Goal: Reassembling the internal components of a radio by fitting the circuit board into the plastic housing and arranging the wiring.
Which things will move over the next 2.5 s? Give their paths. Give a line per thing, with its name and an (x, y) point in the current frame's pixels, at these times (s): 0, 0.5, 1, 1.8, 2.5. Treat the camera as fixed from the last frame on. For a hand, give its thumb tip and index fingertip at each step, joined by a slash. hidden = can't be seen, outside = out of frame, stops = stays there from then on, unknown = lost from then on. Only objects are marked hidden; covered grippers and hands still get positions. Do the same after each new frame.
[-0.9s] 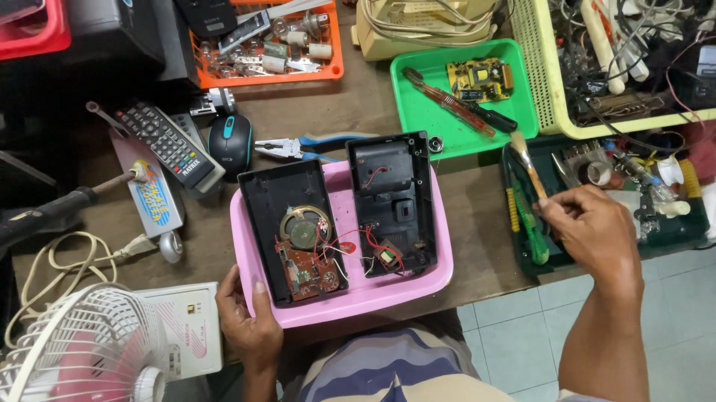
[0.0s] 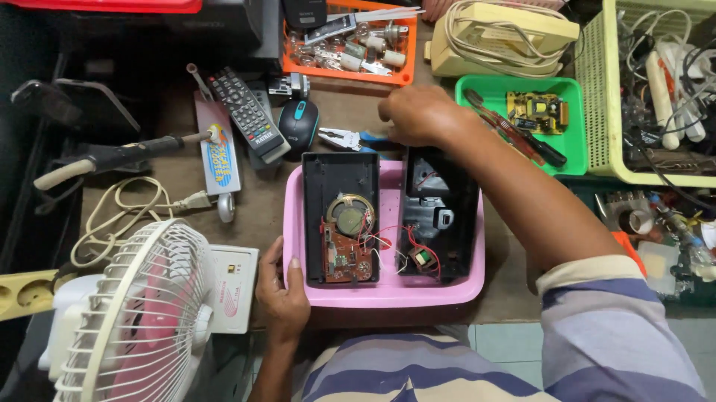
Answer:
blue-handled pliers: (358, 141) (366, 135) (416, 45) (622, 247) (605, 227)
right hand: (391, 129)/(396, 128) (390, 130)/(390, 126) (433, 57)/(447, 48) (634, 248)/(643, 241) (585, 257)/(623, 215)

